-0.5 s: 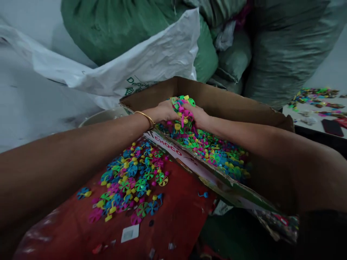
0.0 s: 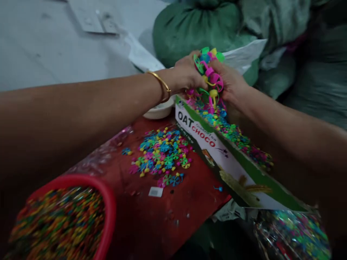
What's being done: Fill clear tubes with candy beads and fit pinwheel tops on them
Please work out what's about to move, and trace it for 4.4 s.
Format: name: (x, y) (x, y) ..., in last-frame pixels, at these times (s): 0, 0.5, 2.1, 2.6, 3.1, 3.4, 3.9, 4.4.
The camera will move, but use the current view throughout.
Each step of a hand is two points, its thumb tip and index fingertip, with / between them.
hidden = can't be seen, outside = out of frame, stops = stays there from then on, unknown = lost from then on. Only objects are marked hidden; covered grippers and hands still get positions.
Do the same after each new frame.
handful of colorful pinwheel tops: (192, 126) (164, 140) hidden hidden hidden hidden hidden hidden
pink pinwheel top with yellow cap: hidden hidden (175, 180) (120, 253) outside (114, 231) (132, 212) (99, 221)
clear plastic tube: hidden hidden hidden hidden hidden hidden (55, 209) outside

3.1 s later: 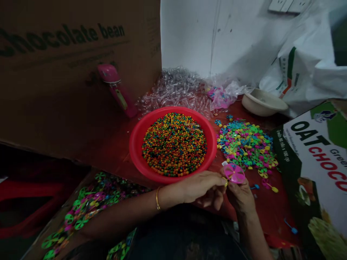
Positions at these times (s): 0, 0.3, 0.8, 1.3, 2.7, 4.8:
pink pinwheel top with yellow cap: (234, 174) (235, 163) (242, 162) (234, 151) (201, 133) hidden
clear plastic tube: hidden hidden (195, 125) (188, 142) (187, 144) hidden
left hand: (226, 183)/(224, 195) (207, 141)/(204, 148) (198, 127)/(197, 129) (193, 141)/(195, 141) (188, 148)/(193, 143) unknown
right hand: (227, 182)/(221, 181) (226, 166)/(224, 165) (240, 163)/(235, 162) (226, 151)/(223, 147) (194, 141)/(193, 141) (274, 186)/(275, 182)

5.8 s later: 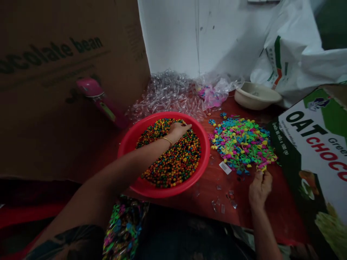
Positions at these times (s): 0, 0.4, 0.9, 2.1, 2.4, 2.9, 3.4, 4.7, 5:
pink pinwheel top with yellow cap: (262, 168) (249, 164) (235, 159) (211, 149) (195, 135) (186, 136) (192, 138) (210, 144) (204, 146)
clear plastic tube: (187, 126) (179, 133) (181, 143) (183, 137) (176, 143) (181, 153) (182, 152) (189, 157) (189, 161)
left hand: (192, 125)/(189, 131) (185, 138)/(186, 134) (177, 149)/(178, 148) (183, 146)/(187, 141) (175, 151)/(182, 141) (178, 158)/(184, 148) (182, 157)/(183, 148) (188, 164)/(189, 161) (190, 166)/(192, 164)
right hand: (259, 172)/(259, 168) (247, 165)/(246, 165) (229, 165)/(230, 164) (202, 155)/(205, 156) (188, 141)/(190, 141) (184, 146)/(183, 145) (186, 145)/(188, 149) (199, 137)/(200, 150) (197, 141)/(195, 155)

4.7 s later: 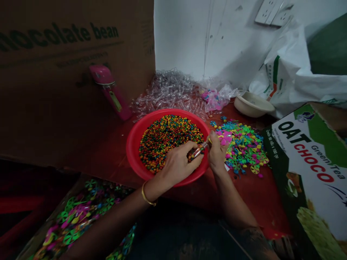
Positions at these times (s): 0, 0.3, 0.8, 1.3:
pink pinwheel top with yellow cap: (220, 139) (215, 141) (213, 143) (209, 140)
left hand: (200, 156)/(199, 153) (202, 158)/(202, 157) (196, 158)/(197, 155) (188, 154)/(190, 152)
right hand: (211, 132)/(209, 144) (210, 135)/(205, 148) (201, 143)/(206, 158) (199, 139)/(202, 152)

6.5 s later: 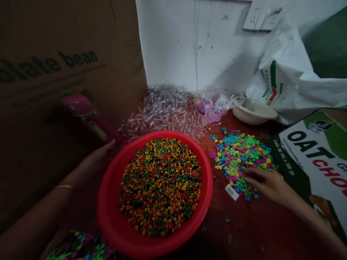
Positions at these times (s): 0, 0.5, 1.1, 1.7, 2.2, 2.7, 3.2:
red basin of candy beads: hidden (137, 198) (108, 186) stops
bunch of small clear plastic scraps: hidden hidden hidden (185, 173) (183, 164) (183, 166) (183, 168)
right hand: (245, 180)/(241, 176) (193, 134)/(197, 131) (202, 144)/(203, 139) (198, 158)/(189, 154) (193, 162)/(189, 158) (194, 141)/(196, 137) (193, 174)/(183, 168)

